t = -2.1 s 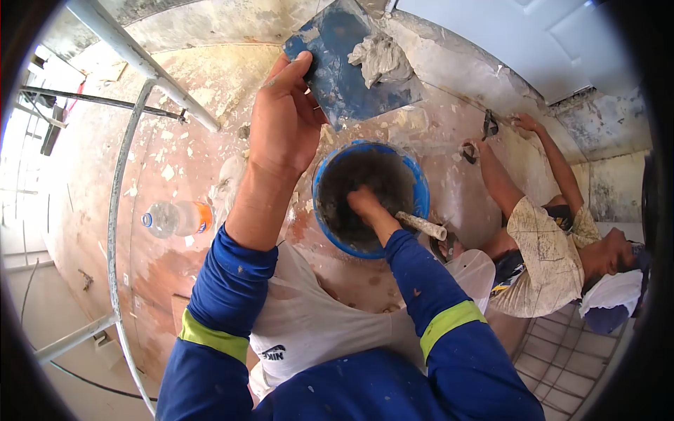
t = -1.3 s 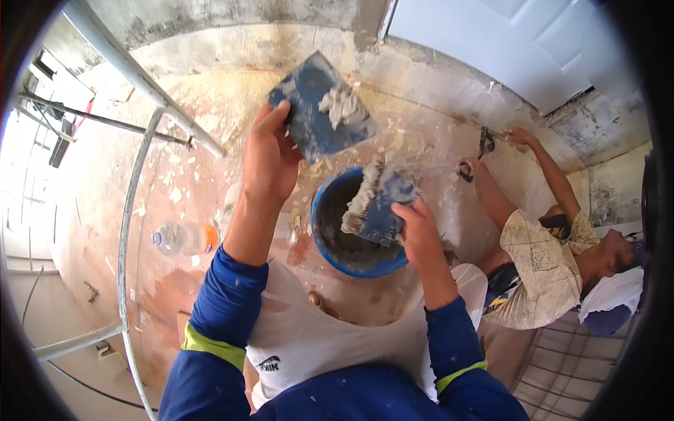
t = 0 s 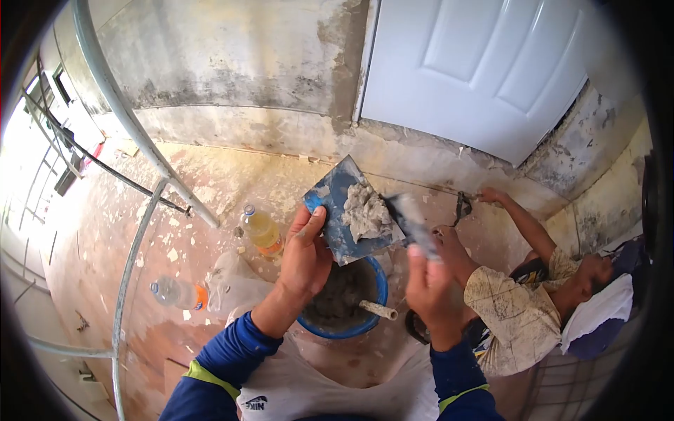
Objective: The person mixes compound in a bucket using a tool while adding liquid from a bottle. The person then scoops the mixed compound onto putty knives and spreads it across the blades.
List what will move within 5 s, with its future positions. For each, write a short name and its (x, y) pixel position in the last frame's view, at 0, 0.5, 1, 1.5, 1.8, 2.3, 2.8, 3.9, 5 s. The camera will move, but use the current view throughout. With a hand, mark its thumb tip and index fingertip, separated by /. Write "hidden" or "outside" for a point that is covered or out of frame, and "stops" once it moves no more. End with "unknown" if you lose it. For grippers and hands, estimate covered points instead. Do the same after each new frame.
blue steel putty blade: (353, 210) (393, 245) (373, 224) (509, 175) hidden hidden hidden hidden hidden
blue steel putty blade: (414, 224) (450, 207) (430, 244) (530, 228) hidden hidden hidden hidden hidden
left hand: (320, 209)/(329, 194) (364, 234)/(374, 224) (342, 223)/(352, 207) (476, 139)/(481, 135) unknown
right hand: (414, 249)/(411, 231) (454, 223)/(445, 216) (415, 273)/(417, 264) (553, 212)/(526, 207) unknown

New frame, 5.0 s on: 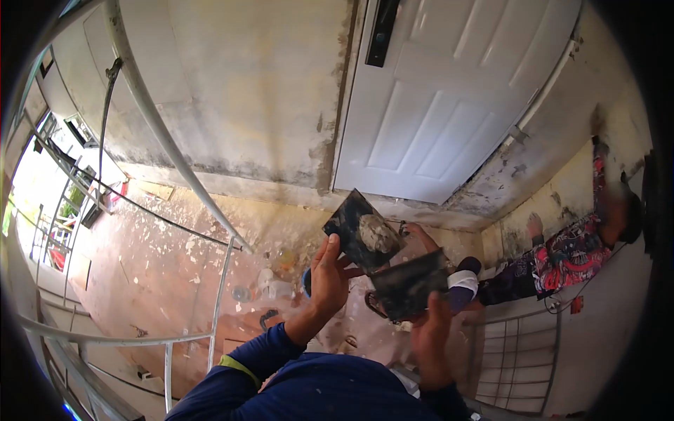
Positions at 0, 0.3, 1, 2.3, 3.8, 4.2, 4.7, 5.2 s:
blue steel putty blade: (363, 232) (366, 225) hidden (391, 237) (367, 251) (347, 227) (314, 191) (305, 212)
blue steel putty blade: (411, 285) (397, 292) (401, 277) (429, 272) (399, 256) (390, 244) (350, 236) (415, 225)
left hand: (334, 237)/(346, 231) (338, 233)/(350, 234) (340, 282)/(350, 271) (368, 233)/(375, 229) (342, 248)/(355, 242) (320, 223)/(327, 220) (288, 185)/(298, 181) (284, 210)/(296, 204)
right hand: (437, 294)/(427, 283) (425, 298)/(415, 285) (431, 271)/(417, 260) (436, 280)/(433, 275) (406, 283)/(406, 263) (389, 269)/(392, 251) (361, 243)/(361, 237) (432, 222)/(422, 220)

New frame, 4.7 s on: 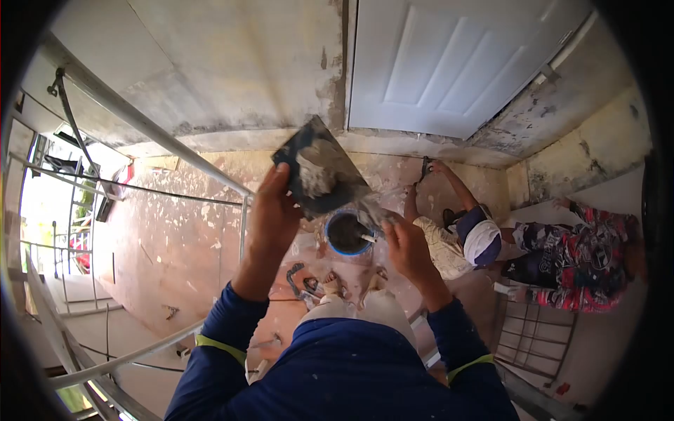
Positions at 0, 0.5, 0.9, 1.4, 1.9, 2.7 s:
blue steel putty blade: (319, 168) (313, 186) (322, 193) (339, 162) (342, 115) (213, 33)
blue steel putty blade: (372, 214) (449, 187) (466, 157) (489, 149) (463, 129) (269, 11)
left hand: (282, 166)/(296, 156) (286, 190)/(300, 179) (300, 203)/(311, 186) (317, 172)/(326, 160) (322, 110)/(334, 106) (195, 33)/(203, 30)
right hand: (387, 223)/(386, 213) (469, 184)/(457, 180) (482, 154)/(469, 149) (501, 150)/(488, 146) (476, 149)/(470, 134) (286, 14)/(270, 6)

